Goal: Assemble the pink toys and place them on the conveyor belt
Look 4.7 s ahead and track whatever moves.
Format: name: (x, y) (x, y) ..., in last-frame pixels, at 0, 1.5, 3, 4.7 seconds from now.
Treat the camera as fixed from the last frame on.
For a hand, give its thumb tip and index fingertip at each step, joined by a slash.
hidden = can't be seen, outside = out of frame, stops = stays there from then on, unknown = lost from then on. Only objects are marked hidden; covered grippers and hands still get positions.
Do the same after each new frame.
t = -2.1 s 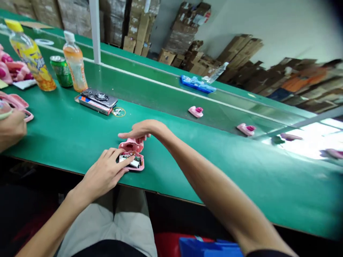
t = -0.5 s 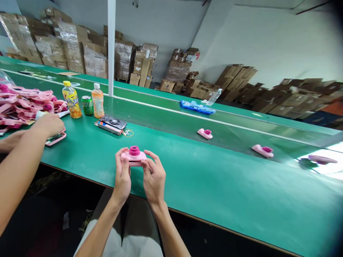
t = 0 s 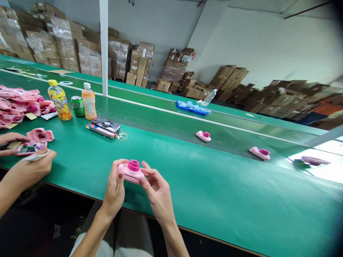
pink toy camera: (132, 172) (193, 121) stops
left hand: (121, 169)/(127, 161) (131, 165)/(134, 170) (136, 170)/(139, 174) (117, 156)/(116, 150)
right hand: (140, 175)/(140, 171) (161, 122)/(162, 122) (135, 140)/(132, 140) (126, 137)/(124, 136)

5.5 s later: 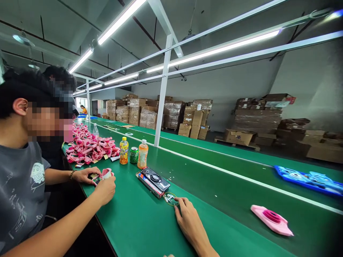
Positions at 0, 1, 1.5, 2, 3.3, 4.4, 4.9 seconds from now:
pink toy camera: (103, 177) (103, 177) (103, 177) (137, 239) outside outside outside
right hand: (175, 205)/(171, 201) (174, 206)/(171, 203) (149, 203)/(150, 199) (155, 233)/(157, 246) outside unknown

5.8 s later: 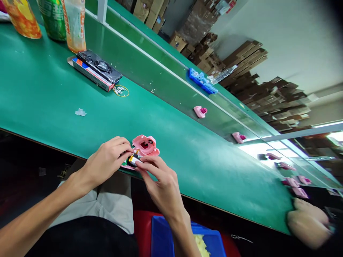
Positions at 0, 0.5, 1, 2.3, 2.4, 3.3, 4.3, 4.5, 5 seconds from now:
pink toy camera: (140, 151) (141, 148) (151, 161) hidden hidden hidden (202, 70) (210, 79) (210, 79)
left hand: (131, 151)/(134, 154) (130, 162)/(139, 152) (130, 162)/(145, 156) (117, 130)/(122, 122) (119, 129)/(123, 121) (144, 139)/(139, 134) (128, 145)/(132, 132) (132, 144)/(134, 132) (137, 148)/(135, 132)
right hand: (139, 165)/(133, 162) (138, 166)/(132, 156) (132, 134)/(151, 141) (146, 148)/(134, 141) (149, 145)/(136, 137) (153, 160)/(154, 153) (165, 80)/(171, 76) (145, 86)/(148, 83) (145, 95)/(144, 93)

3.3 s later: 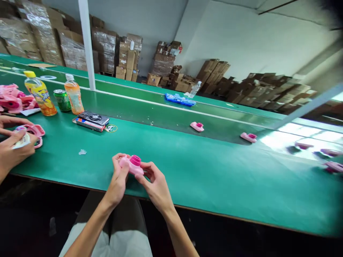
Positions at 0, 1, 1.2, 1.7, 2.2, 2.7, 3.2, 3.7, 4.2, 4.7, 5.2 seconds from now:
pink toy camera: (132, 165) (153, 107) (154, 112) stops
left hand: (127, 159)/(126, 157) (126, 172)/(126, 158) (128, 169)/(128, 158) (134, 172)/(129, 158) stops
right hand: (136, 173)/(138, 168) (143, 113)/(147, 110) (129, 122)/(132, 119) (131, 128)/(130, 126) (133, 127)/(129, 127) (131, 127)/(130, 128) (130, 128)/(129, 130) (130, 128)/(129, 130) (130, 128)/(129, 130) (113, 135)/(115, 125) (115, 134)/(116, 129)

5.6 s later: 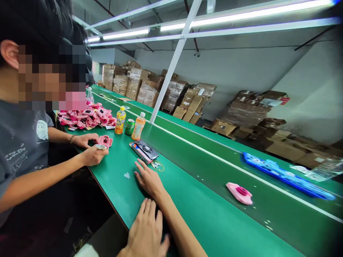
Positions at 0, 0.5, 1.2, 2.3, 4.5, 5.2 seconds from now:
left hand: (172, 235)/(162, 209) (170, 232)/(163, 208) (170, 235)/(165, 213) (171, 235)/(166, 215) (95, 152)/(98, 153) unknown
right hand: (139, 171)/(136, 162) (145, 166)/(139, 163) (163, 163)/(158, 161) (174, 172)/(169, 172) stops

